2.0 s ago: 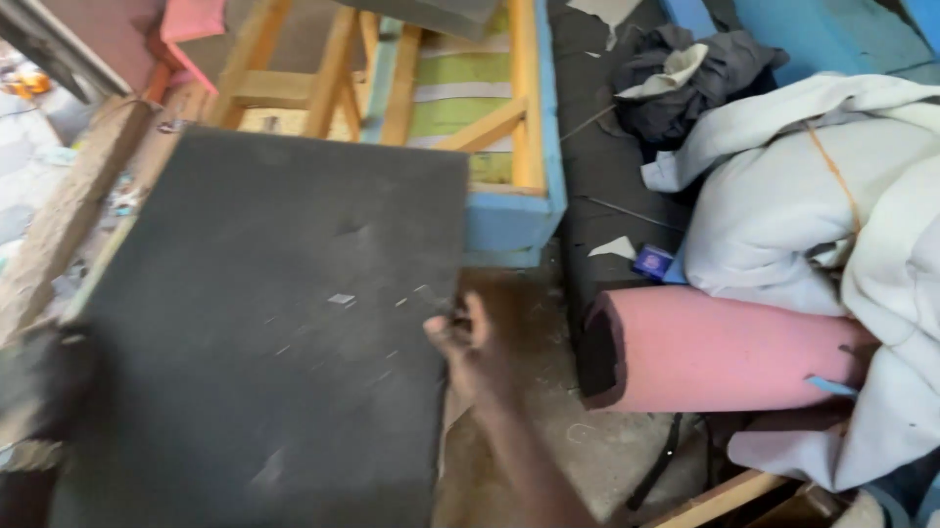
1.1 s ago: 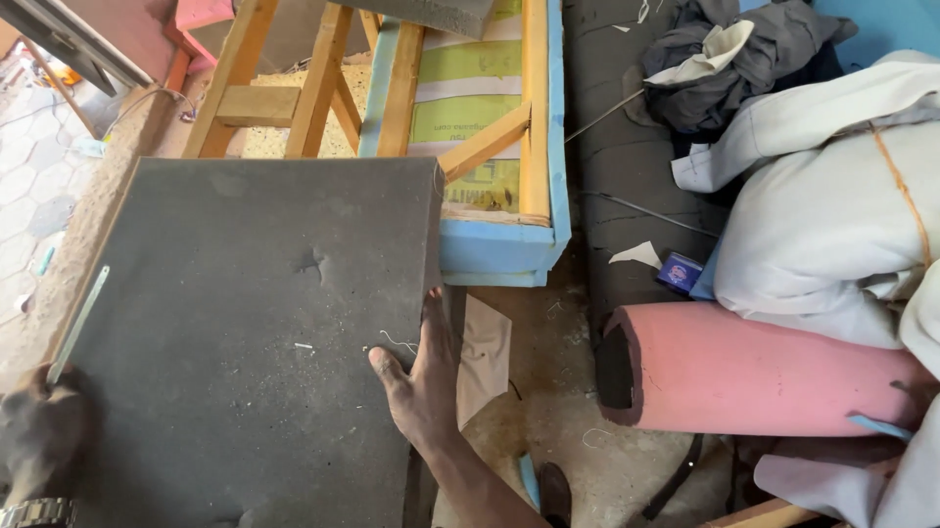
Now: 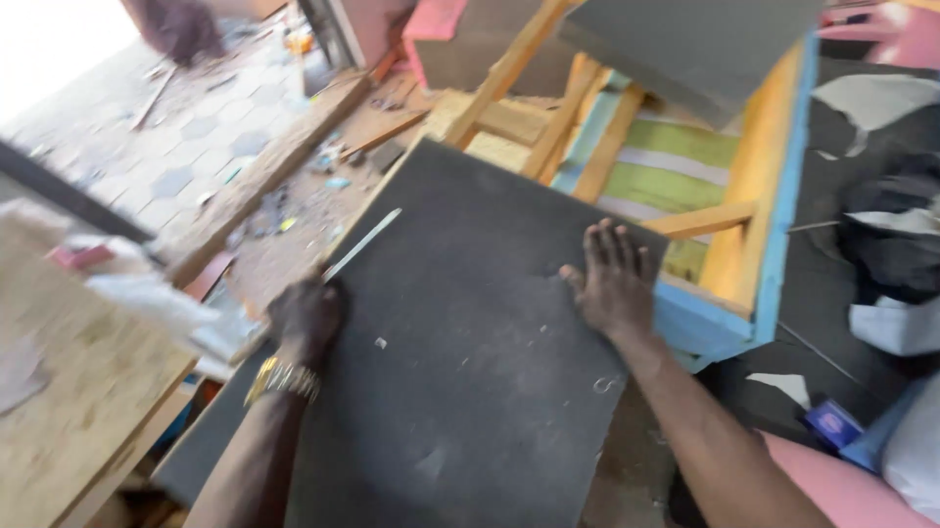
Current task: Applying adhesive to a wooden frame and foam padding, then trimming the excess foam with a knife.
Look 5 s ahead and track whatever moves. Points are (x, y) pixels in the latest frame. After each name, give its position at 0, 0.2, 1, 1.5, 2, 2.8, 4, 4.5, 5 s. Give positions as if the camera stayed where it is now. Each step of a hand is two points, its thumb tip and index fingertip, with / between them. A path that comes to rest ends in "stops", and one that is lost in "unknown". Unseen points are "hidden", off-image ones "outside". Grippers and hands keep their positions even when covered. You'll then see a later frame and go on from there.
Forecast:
dark grey rectangular foam slab: (455, 345) (461, 359) (361, 447) (362, 444) (337, 484) (389, 467) (398, 424) (409, 429) (416, 422)
long thin knife with wrapped handle: (326, 276) (187, 345) outside outside outside outside (194, 373) (213, 371) (223, 369)
left hand: (326, 291)/(325, 285) (194, 347)/(208, 300) outside outside outside outside/(1, 500) (211, 368)/(199, 395) (226, 368)/(212, 396) (235, 363)/(222, 390)
right hand: (559, 272)/(587, 235) (565, 271)/(586, 235) outside outside outside outside (570, 496)/(585, 512) (579, 475)/(593, 498) (576, 481)/(587, 495)

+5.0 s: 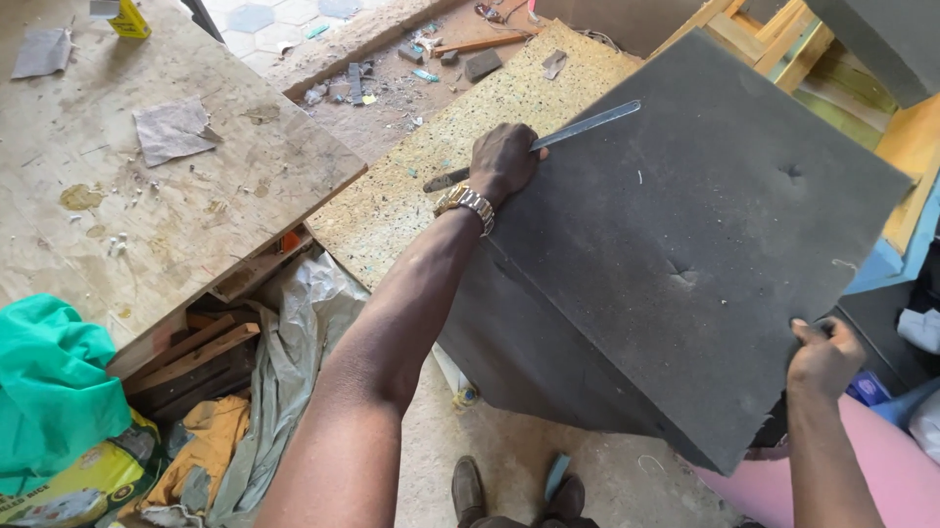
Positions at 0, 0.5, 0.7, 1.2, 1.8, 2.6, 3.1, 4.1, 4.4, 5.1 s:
dark grey rectangular foam slab: (698, 235) (694, 239) (680, 231) (670, 236) (665, 235) (671, 232) (674, 228) (692, 231) (683, 230) (725, 213)
long thin knife with wrapped handle: (535, 145) (532, 147) (529, 149) (524, 157) (514, 156) (521, 169) (516, 172) (484, 194) hidden hidden
left hand: (544, 144)/(527, 163) (547, 147)/(530, 162) (546, 149)/(530, 160) (543, 154)/(526, 184) (545, 146)/(524, 180) (550, 154)/(518, 199) (537, 175)/(511, 196) (511, 171)/(503, 215) (518, 165)/(503, 212) (598, 87)/(609, 93)
right hand: (794, 322)/(808, 330) (792, 319)/(806, 327) (793, 318)/(798, 317) (774, 309)/(798, 316) (799, 317)/(806, 300) outside (653, 354)/(692, 300) (553, 195)/(590, 161) (560, 190)/(594, 154) (650, 96)/(688, 80)

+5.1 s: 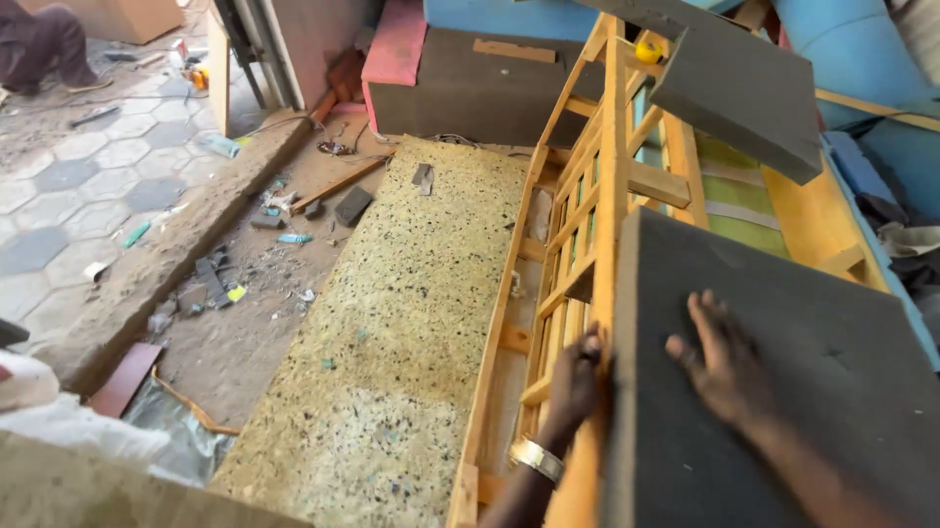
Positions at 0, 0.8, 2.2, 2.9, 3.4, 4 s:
dark grey rectangular foam slab: (771, 396) (767, 399) (768, 475) stops
long thin knife with wrapped handle: hidden (577, 328) hidden hidden outside outside
left hand: (596, 338)/(598, 325) (591, 344)/(589, 325) (592, 344)/(590, 319) outside outside outside
right hand: (673, 342)/(692, 297) (652, 219)/(654, 230) (811, 355)/(894, 274) outside outside outside

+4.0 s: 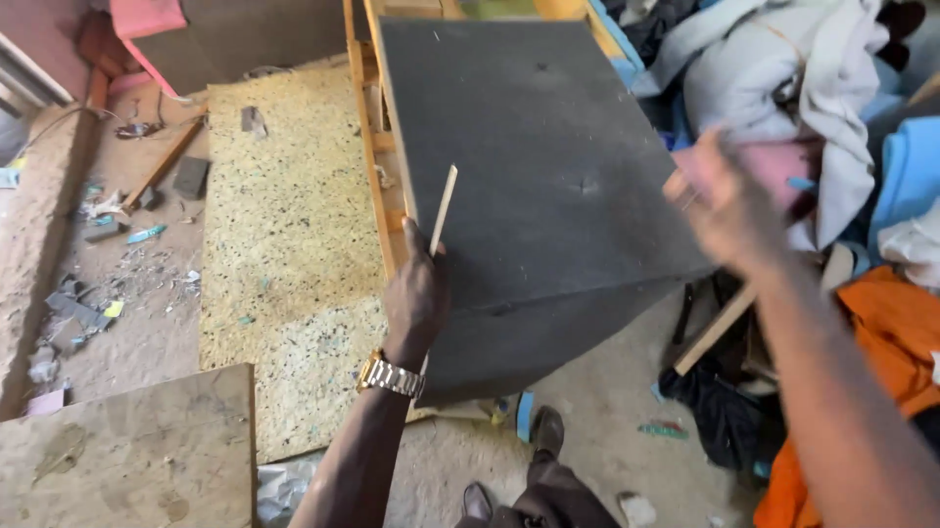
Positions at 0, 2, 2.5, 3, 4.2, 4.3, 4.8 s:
long thin knife with wrapped handle: (433, 257) hidden hidden (573, 98) (541, 13) (537, 16) (523, 22)
right hand: (672, 186)/(714, 132) (567, 31)/(579, 15) (543, 25)/(544, 25) (599, 46)/(591, 17) (693, 45)/(666, 69) (690, 51)/(667, 74) (665, 22)/(640, 45)

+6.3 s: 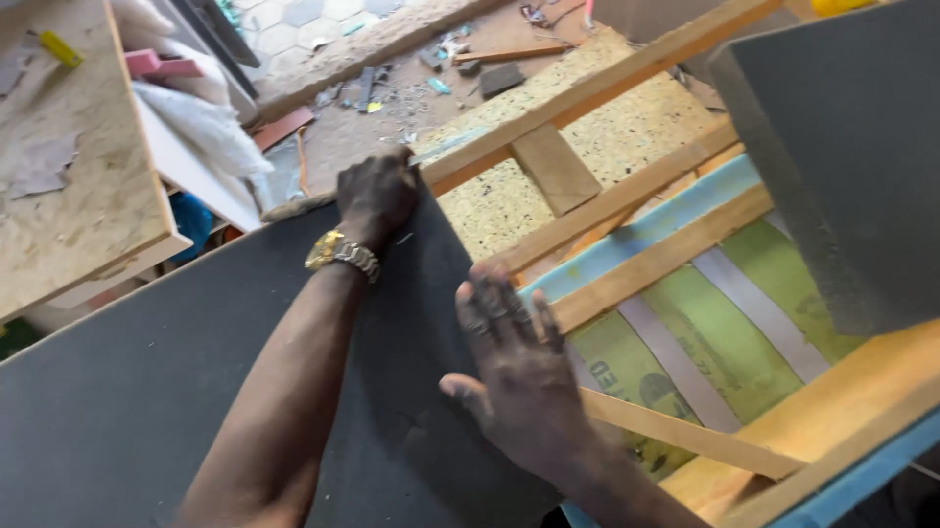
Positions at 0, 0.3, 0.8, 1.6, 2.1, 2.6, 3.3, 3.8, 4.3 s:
long thin knife with wrapped handle: (379, 179) (381, 178) (388, 173) outside outside outside outside outside outside
left hand: (409, 170)/(414, 169) (409, 167)/(410, 177) (411, 168)/(417, 163) outside outside outside outside outside outside
right hand: (441, 377)/(462, 288) (425, 377)/(438, 304) (391, 395)/(405, 325) (287, 472)/(298, 375) outside unknown

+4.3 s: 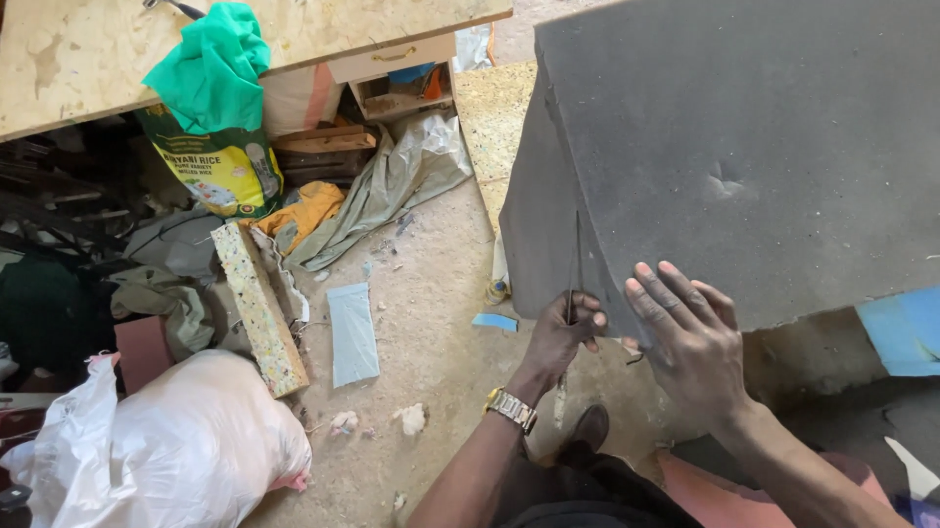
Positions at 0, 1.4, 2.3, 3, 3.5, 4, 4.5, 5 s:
long thin knife with wrapped handle: (571, 308) (526, 273) (617, 49) (554, 3) (565, 45) (573, 72) (556, 40) (575, 20)
left hand: (605, 315)/(597, 308) (544, 267)/(561, 255) (546, 62)/(521, 73) (549, 20)/(544, 20) (546, 23)/(543, 22) (541, 26)/(539, 27) (536, 34)/(532, 37) (521, 59)/(517, 54)
right hand: (623, 330)/(629, 283) (601, 248)/(623, 183) (646, 101)/(636, 53) (574, 56)/(567, 15) (586, 110)/(578, 48) (590, 131)/(581, 77) (583, 100)/(563, 52) (595, 70)/(593, 43)

